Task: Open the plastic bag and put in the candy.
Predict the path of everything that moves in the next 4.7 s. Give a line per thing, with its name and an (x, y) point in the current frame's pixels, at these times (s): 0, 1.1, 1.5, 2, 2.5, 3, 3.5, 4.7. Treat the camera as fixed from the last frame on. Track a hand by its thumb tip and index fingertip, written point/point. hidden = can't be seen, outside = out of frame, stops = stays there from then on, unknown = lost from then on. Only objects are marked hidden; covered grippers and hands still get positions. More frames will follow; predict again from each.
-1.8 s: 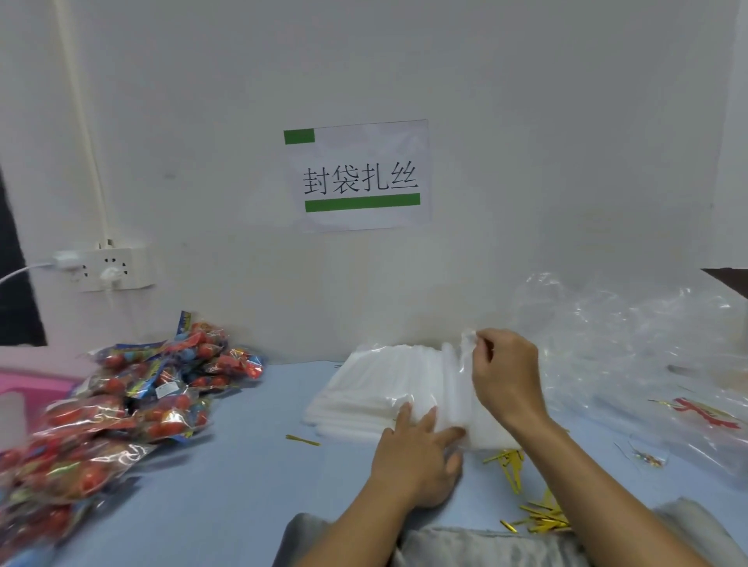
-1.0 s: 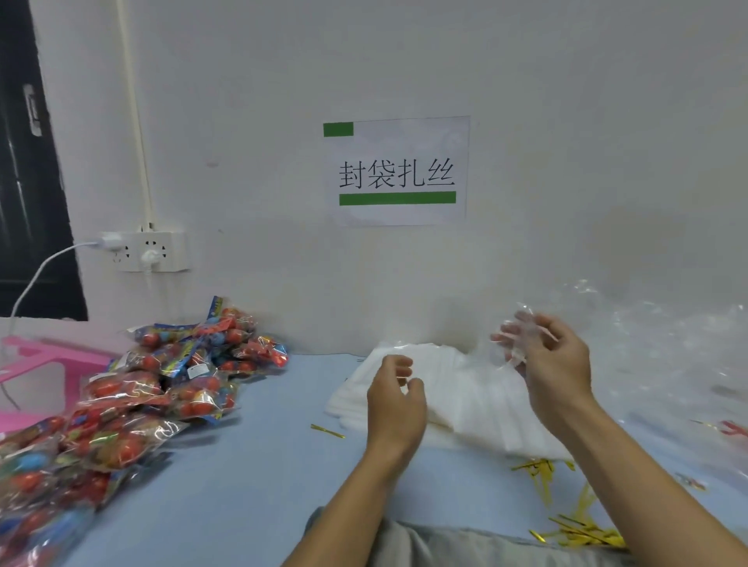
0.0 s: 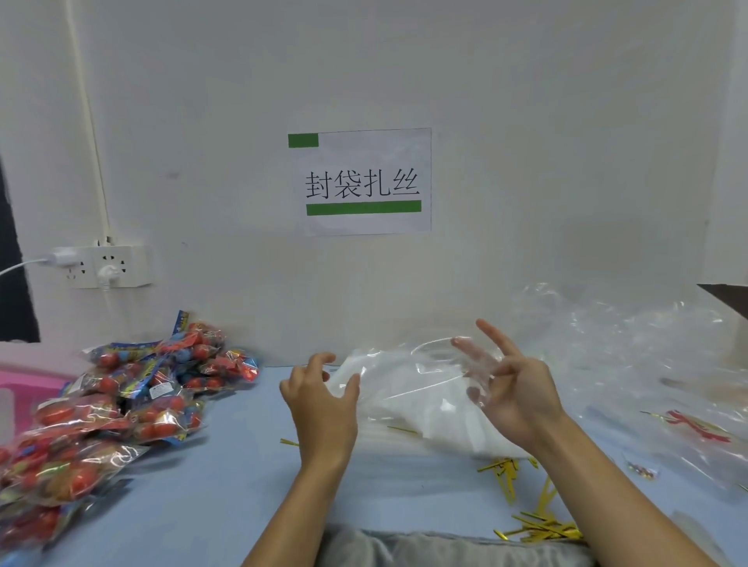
left hand: (352, 370)/(336, 355) (439, 406)/(422, 376) (343, 373)/(352, 375) (419, 393)/(389, 363) (407, 402)/(390, 356) (344, 401)/(362, 386) (341, 396)/(353, 385) (432, 455)/(388, 364)
right hand: (484, 371)/(471, 322) (427, 373)/(454, 346) (446, 375)/(470, 349) (429, 390)/(438, 382) (445, 384)/(442, 367) (470, 394)/(457, 374) (464, 391)/(457, 377) (450, 393)/(449, 343)

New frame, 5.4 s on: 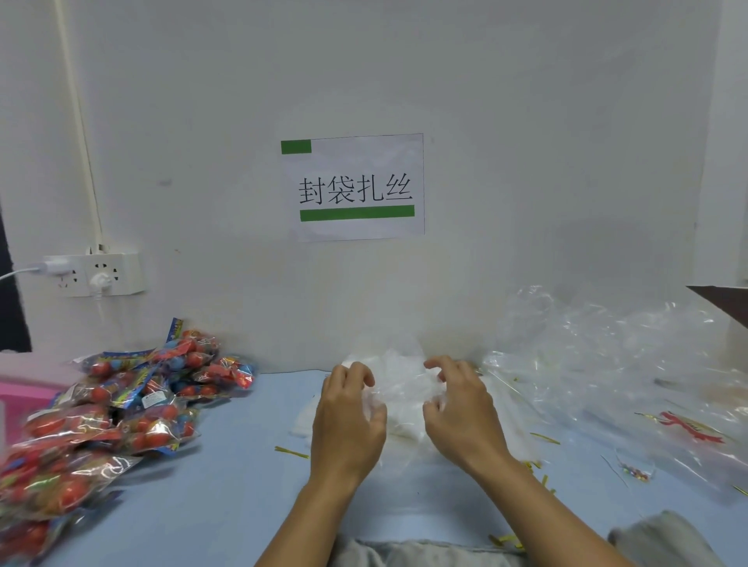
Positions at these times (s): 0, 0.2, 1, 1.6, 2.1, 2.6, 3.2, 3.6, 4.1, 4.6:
clear plastic bag: (401, 400) (399, 420) (400, 419) (398, 426) (411, 381) (394, 376) (415, 367) stops
candy packet with red balls and blue header: (158, 429) (158, 429) (158, 429) (158, 429) (158, 429) (158, 429) (158, 429) (158, 429) (180, 434) (257, 459)
left hand: (375, 401)/(375, 388) (361, 405)/(374, 391) (354, 402)/(365, 393) (367, 391)/(366, 382) (359, 393)/(345, 376) (359, 400)/(349, 385) (293, 392)/(300, 392) (235, 418)/(224, 392) (215, 418)/(224, 400) (285, 428)/(255, 400)
right hand: (432, 397)/(421, 364) (429, 395)/(425, 375) (451, 402)/(433, 369) (418, 403)/(412, 380) (474, 383)/(468, 372) (415, 398)/(442, 339) (403, 440)/(391, 454) (399, 437)/(384, 449) (399, 435)/(382, 437) (400, 436)/(383, 437)

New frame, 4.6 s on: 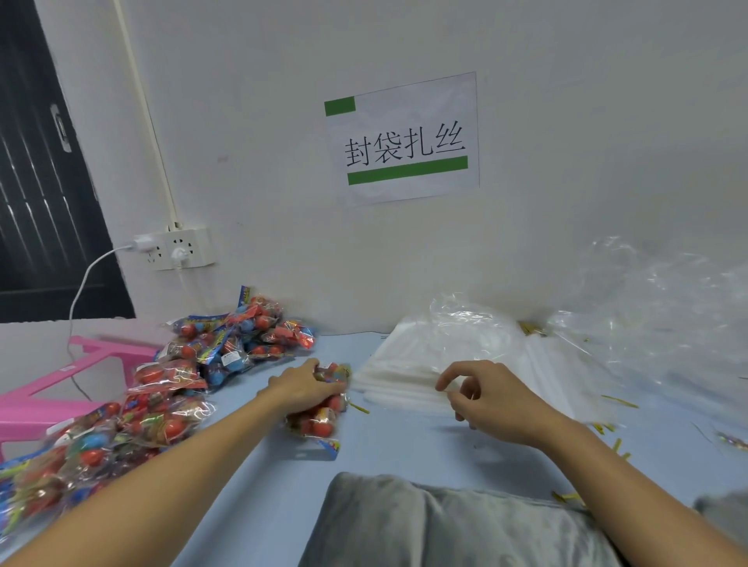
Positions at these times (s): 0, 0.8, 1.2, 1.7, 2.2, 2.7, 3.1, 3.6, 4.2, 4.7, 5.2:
clear plastic bag: (470, 332) (470, 332) (470, 332) (470, 332) (470, 332) (470, 332) (470, 332) (470, 332) (470, 332) (470, 332) (441, 339)
candy packet with red balls and blue header: (319, 409) (316, 425) (316, 425) (322, 407) (425, 319) (441, 338) (436, 357) (446, 362) (461, 370) (562, 310) (488, 392)
candy packet with red and blue balls: hidden (302, 328) (309, 410) (325, 385) (414, 309) (434, 327) (429, 340) (442, 341) (455, 344) (578, 294) (488, 370)
left hand: (344, 384)/(316, 358) (315, 319)/(298, 320) (338, 385)/(316, 360) (346, 390)/(329, 384) (433, 298)/(412, 303) (428, 322)/(430, 321) (433, 318)/(421, 324) (433, 327)/(424, 332) (422, 314)/(432, 337) (455, 378)/(449, 364) (428, 367)/(413, 350)
right hand: (455, 393)/(438, 394) (455, 394)/(438, 394) (458, 398)/(439, 394) (452, 394)/(435, 390) (424, 360)/(423, 309) (435, 346)/(430, 337) (444, 346)/(436, 357) (440, 325)/(436, 331) (438, 346)/(442, 343) (557, 290)/(570, 294) (470, 372)/(487, 386)

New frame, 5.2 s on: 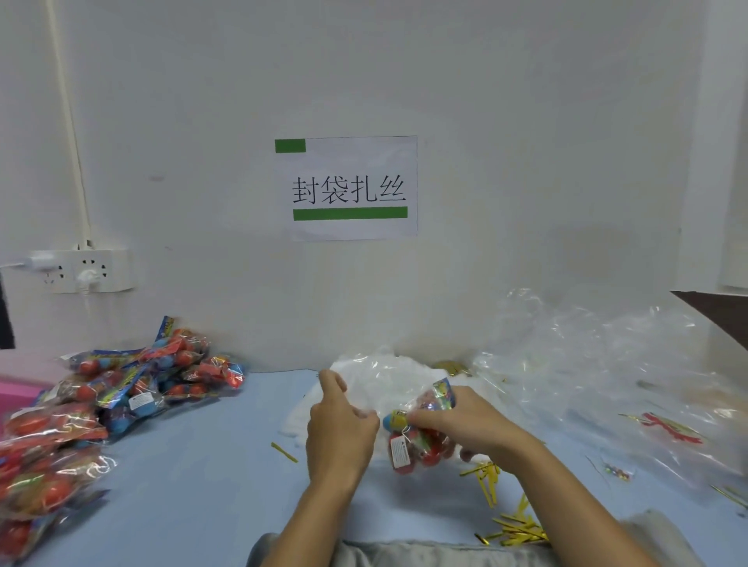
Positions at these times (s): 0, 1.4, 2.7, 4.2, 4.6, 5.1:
clear plastic bag: (380, 386) (407, 365) (422, 360) (404, 382) (417, 385) (402, 405)
candy packet with red balls and blue header: (421, 435) (414, 382) (432, 370) (404, 372) (417, 372) (409, 395)
candy packet with red and blue balls: (421, 413) (416, 365) (435, 356) (404, 354) (423, 364) (411, 387)
left hand: (365, 409)/(350, 393) (385, 366)/(412, 379) (393, 361)/(358, 364) (375, 360)/(418, 375) (391, 375)/(405, 418) (378, 365)/(379, 390)
right hand: (404, 415)/(419, 429) (391, 378)/(398, 378) (428, 370)/(434, 369) (393, 379)/(405, 380) (426, 385)/(432, 390) (397, 399)/(414, 410)

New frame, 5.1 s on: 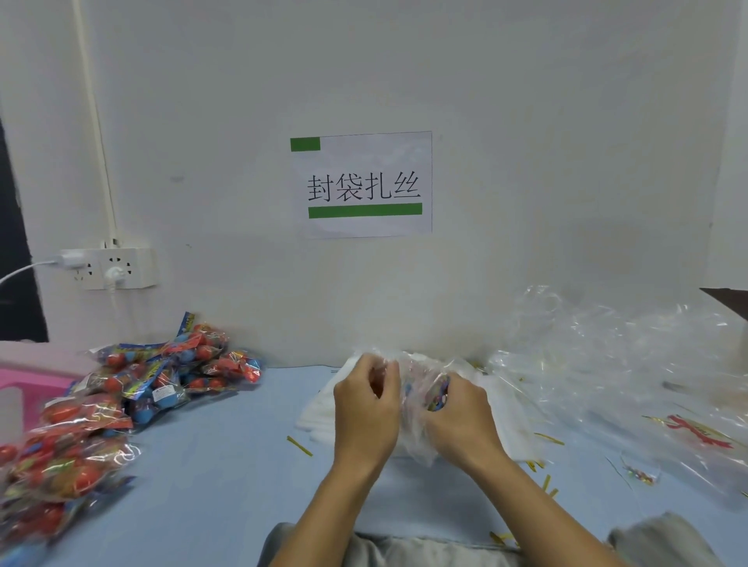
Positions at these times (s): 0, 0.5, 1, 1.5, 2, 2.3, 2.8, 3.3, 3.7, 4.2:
clear plastic bag: (415, 400) (423, 373) (427, 378) (424, 379) (427, 372) (435, 388) (423, 384) (425, 381) (446, 401) (454, 424)
candy packet with red balls and blue header: (423, 392) (421, 371) (412, 370) (416, 368) (421, 372) (427, 388) (411, 382) (416, 370) (429, 390) hidden
candy packet with red and blue balls: (425, 383) (431, 359) (424, 359) (427, 357) (430, 357) (436, 380) (421, 371) (427, 359) (436, 383) hidden
left hand: (392, 361)/(392, 386) (357, 362)/(359, 371) (436, 373)/(438, 405) (351, 352)/(345, 334) (367, 352)/(378, 355) (410, 362)/(412, 341) (360, 343)/(335, 342) (444, 388)/(417, 382) (437, 372)/(437, 338) (441, 373)/(451, 380)
right hand: (411, 396)/(427, 407) (447, 394)/(454, 399) (422, 381)/(420, 393) (430, 369)/(423, 367) (432, 367)/(417, 360) (427, 373)/(399, 382) (415, 361)/(397, 369) (427, 367)/(410, 367) (432, 390)/(431, 393) (441, 414)/(440, 415)

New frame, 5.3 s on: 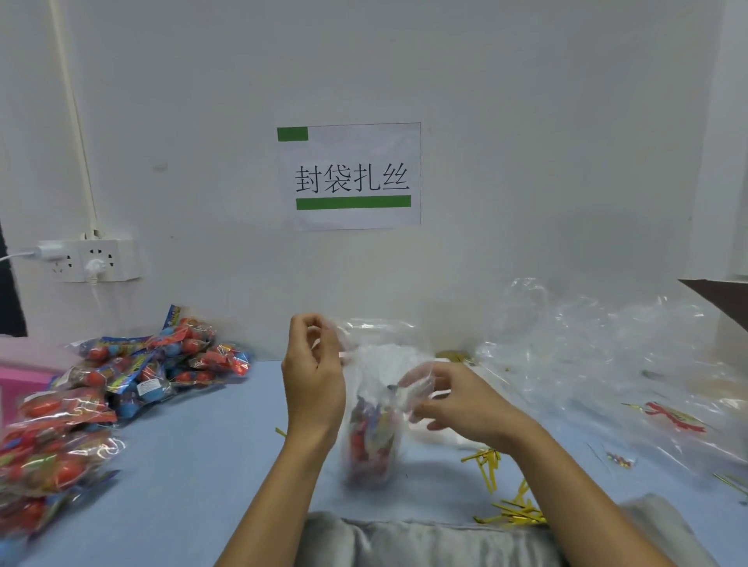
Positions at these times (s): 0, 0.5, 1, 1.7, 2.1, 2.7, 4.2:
clear plastic bag: (376, 397) (399, 399) (393, 389) (392, 388) (389, 376) (409, 408) (454, 404)
candy packet with red balls and blue header: (372, 442) (398, 440) (377, 434) (378, 434) (377, 410) (400, 445) (434, 427)
candy packet with red and blue balls: (380, 433) (412, 435) (393, 427) (400, 429) (402, 410) (420, 431) (449, 420)
left hand: (322, 319)/(332, 327) (368, 418)/(366, 411) (352, 374)/(373, 358) (343, 355)/(342, 362) (322, 345)/(323, 355) (374, 411)/(368, 394) (237, 374)/(244, 348)
right hand: (409, 408)/(400, 389) (426, 377)/(423, 373) (439, 394)/(428, 377) (451, 380)/(445, 385) (458, 361)/(452, 366) (473, 393)/(455, 374) (346, 406)/(328, 413)

